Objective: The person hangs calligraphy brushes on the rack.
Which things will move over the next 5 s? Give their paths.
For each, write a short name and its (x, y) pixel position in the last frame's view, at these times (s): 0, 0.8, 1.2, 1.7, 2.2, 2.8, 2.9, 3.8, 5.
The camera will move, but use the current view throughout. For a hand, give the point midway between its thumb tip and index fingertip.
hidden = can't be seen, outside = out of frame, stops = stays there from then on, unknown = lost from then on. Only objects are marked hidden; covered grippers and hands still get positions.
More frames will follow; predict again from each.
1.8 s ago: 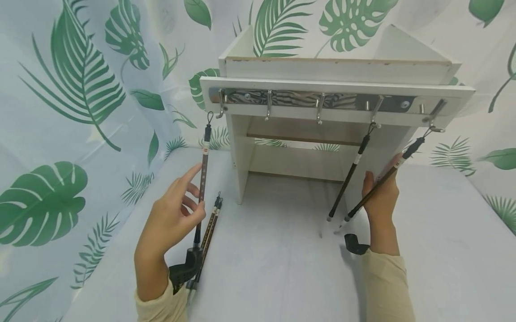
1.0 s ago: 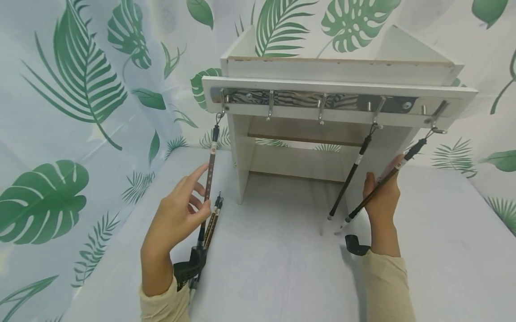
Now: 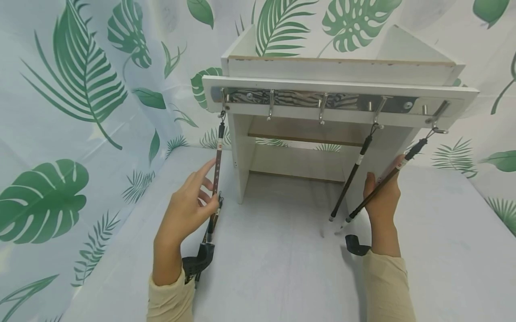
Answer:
dark red calligraphy brush: (216, 181) (219, 179) (225, 175) (230, 170) (232, 164) stops
brown calligraphy brush with gold lettering: (208, 236) (208, 236) (208, 236) (208, 236) (208, 236) (208, 236) (208, 236) (209, 232) (204, 213)
left hand: (225, 179) (227, 176) (232, 171) (234, 169) (230, 168) (225, 190) (225, 196) (223, 223) (216, 204)

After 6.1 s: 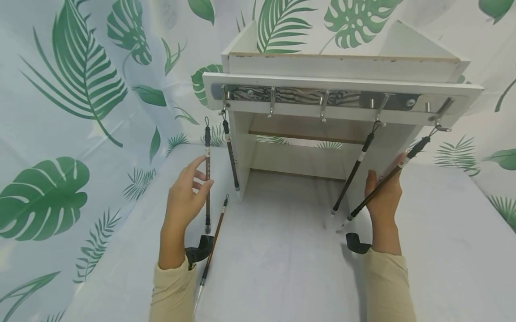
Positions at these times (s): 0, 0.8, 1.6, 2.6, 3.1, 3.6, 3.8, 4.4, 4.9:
brown calligraphy brush with gold lettering: (208, 181) (225, 182) (242, 177) (257, 181) (257, 180) (258, 180) stops
left hand: (218, 169) (236, 170) (252, 168) (269, 173) (269, 172) stops

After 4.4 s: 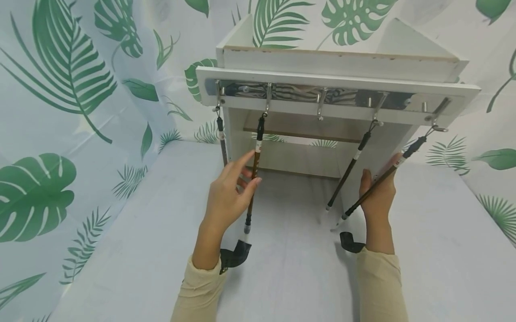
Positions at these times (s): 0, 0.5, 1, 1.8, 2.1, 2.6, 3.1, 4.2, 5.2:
brown calligraphy brush with gold lettering: (254, 176) (254, 176) (257, 176) (258, 174) (257, 174) (258, 175) (259, 175) (262, 172) (268, 164)
left hand: (266, 167) (268, 168) (267, 168) (267, 169) (268, 169) (268, 169) (267, 167) (268, 166) (242, 183)

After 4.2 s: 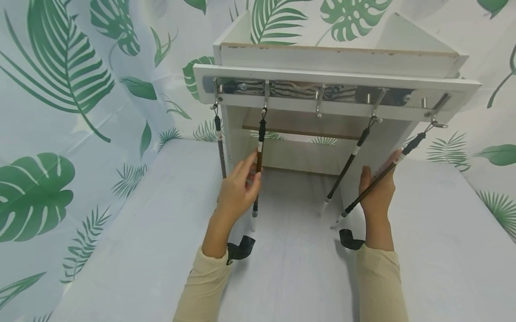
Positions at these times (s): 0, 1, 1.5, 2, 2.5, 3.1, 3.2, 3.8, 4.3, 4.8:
brown calligraphy brush with gold lettering: (259, 170) (268, 158) stops
slim reddish-brown calligraphy brush: hidden (209, 233) (209, 233) (212, 227) (205, 208) (201, 190) (201, 186) (204, 176) (216, 172) (235, 174)
left hand: (267, 164) (241, 181) (219, 206) (224, 215) (214, 187) (203, 169) (204, 167) (213, 162) (221, 161) (241, 164)

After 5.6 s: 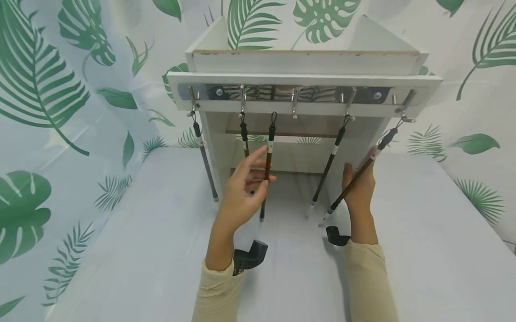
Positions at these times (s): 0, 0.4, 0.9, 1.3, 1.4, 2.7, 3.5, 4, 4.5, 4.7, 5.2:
slim reddish-brown calligraphy brush: (267, 174) (277, 176) (280, 176) (279, 177) (279, 177) (281, 176) (286, 178) (282, 176) (283, 170) stops
left hand: (274, 167) (286, 169) (290, 169) (290, 169) (290, 169) (293, 168) (297, 169) (293, 168) stops

